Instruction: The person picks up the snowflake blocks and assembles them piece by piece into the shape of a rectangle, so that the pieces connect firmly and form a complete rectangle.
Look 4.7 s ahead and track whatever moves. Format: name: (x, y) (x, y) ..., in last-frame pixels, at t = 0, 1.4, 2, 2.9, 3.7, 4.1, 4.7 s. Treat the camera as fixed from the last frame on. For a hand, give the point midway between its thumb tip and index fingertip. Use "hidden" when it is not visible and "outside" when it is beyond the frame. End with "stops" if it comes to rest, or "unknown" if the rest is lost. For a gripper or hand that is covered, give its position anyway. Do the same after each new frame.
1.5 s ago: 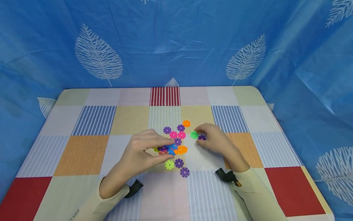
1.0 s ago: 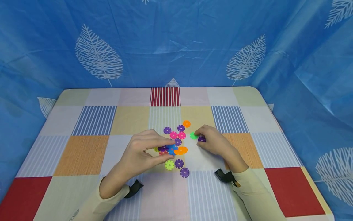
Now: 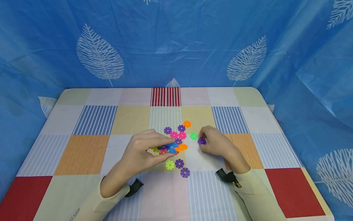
multicolored snowflake block chain: (168, 148) (167, 146) (170, 149) (172, 149) (175, 156) (179, 161) (177, 167)
purple snowflake block: (202, 141) (191, 143) (190, 147) (189, 142) (188, 136) (184, 141) (179, 146)
right hand: (202, 143) (191, 145) (190, 150) (189, 143) (189, 137) (185, 143) (183, 146)

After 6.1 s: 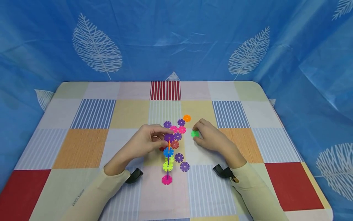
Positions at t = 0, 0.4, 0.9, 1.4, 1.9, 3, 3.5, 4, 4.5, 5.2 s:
purple snowflake block: (169, 138) (170, 138) (170, 138) (172, 139) (171, 137) (172, 141) (165, 137) (166, 138) (164, 138) (163, 141)
green snowflake block: (195, 134) (193, 132) (187, 135) (182, 139) (180, 137) (178, 141) (172, 139) stops
purple snowflake block: (179, 158) (179, 158) (179, 158) (179, 158) (179, 158) (179, 158) (179, 158) (179, 158) (181, 154) (182, 139)
right hand: (195, 135) (193, 134) (187, 137) (183, 140) (183, 139) (178, 144) (180, 152) (180, 159) (181, 154) (184, 140)

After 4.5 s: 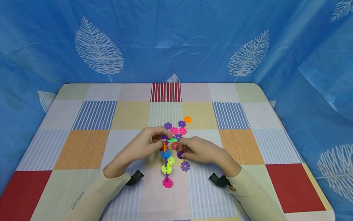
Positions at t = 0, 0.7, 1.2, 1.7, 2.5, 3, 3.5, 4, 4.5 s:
purple snowflake block: (181, 155) (182, 139) (182, 137) (180, 137) (180, 141) (180, 141) (178, 139) stops
left hand: (169, 142) (173, 145) (173, 145) (173, 143) (175, 146) (175, 146) (172, 144) stops
right hand: (182, 154) (185, 141) (185, 136) (184, 136) (183, 142) (182, 142) (186, 142) (184, 167) (185, 165)

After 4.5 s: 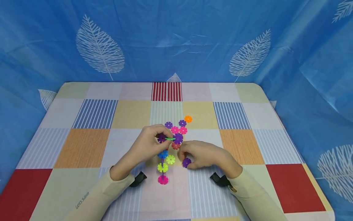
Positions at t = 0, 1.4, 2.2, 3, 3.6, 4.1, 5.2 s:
green snowflake block: (170, 139) (169, 141) (168, 146) (162, 142) stops
purple snowflake block: (178, 138) (177, 139) (176, 143) (170, 141) stops
purple snowflake block: (187, 163) (188, 138) (184, 142) (178, 143) stops
red snowflake block: (176, 145) (176, 145) (176, 145) (176, 145) (177, 146) (181, 149) (188, 139)
left hand: (172, 142) (177, 141) (178, 147) (176, 145) stops
right hand: (186, 164) (187, 140) (185, 145) (182, 144) (181, 151) (182, 152) (189, 142)

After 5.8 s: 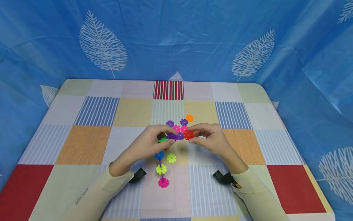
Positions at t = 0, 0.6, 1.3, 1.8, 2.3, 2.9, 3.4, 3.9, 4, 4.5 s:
multicolored snowflake block chain: (160, 159) (160, 158) (160, 159) (161, 160) (160, 160) (159, 162) (156, 165) (154, 167) stops
green snowflake block: (163, 140) (163, 139) (164, 140) (164, 142) (164, 141) (161, 145) hidden hidden hidden (153, 151)
purple snowflake block: (171, 136) (170, 136) hidden hidden hidden (169, 143) (166, 148) (162, 148) stops
purple snowflake block: (178, 138) (178, 137) (178, 138) (179, 140) (179, 140) (176, 140) (174, 144) (170, 144) (170, 144) (167, 144)
red snowflake block: (189, 134) (189, 137) (188, 138) (188, 140) (187, 140) (183, 139) (180, 143) (174, 141) stops
right hand: (190, 137) (191, 141) (191, 142) (191, 142) (190, 144) (186, 142) (180, 145) (187, 132) (188, 130) (183, 143)

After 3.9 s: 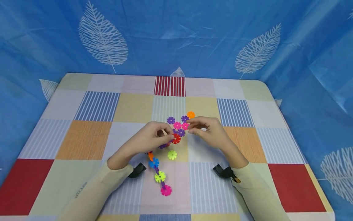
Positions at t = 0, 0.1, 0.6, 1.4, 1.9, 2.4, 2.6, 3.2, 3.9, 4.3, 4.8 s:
multicolored snowflake block chain: (154, 164) (154, 164) (155, 164) (171, 164) (173, 165) (183, 165) (185, 164) (186, 163) (189, 166) (192, 165) (183, 170)
purple snowflake block: hidden (147, 151) (147, 152) (158, 158) (160, 160) (169, 164) (172, 165) (173, 163) (175, 167) (178, 168) (169, 165)
green snowflake block: hidden hidden (154, 148) (162, 150) (163, 152) (171, 156) (173, 157) (173, 157) (175, 159) (179, 161) (171, 158)
purple snowflake block: (163, 145) (162, 146) (161, 145) (165, 142) (166, 144) (172, 147) (173, 148) (173, 149) (175, 151) (178, 153) (173, 150)
red snowflake block: (176, 139) (175, 138) (174, 137) (170, 128) (171, 131) (173, 131) (173, 133) (174, 134) stops
purple snowflake block: (181, 133) (181, 133) (182, 133) (188, 139) (190, 140) (190, 134) (190, 131) (187, 134) stops
left hand: (174, 140) (174, 139) (172, 138) (170, 131) (175, 132) (176, 135) (176, 135) (177, 137) (177, 140) (178, 140) (179, 136)
right hand: (188, 129) (189, 127) (184, 140) (189, 140) (190, 141) (188, 136) (188, 134) (188, 137) (185, 139) stops

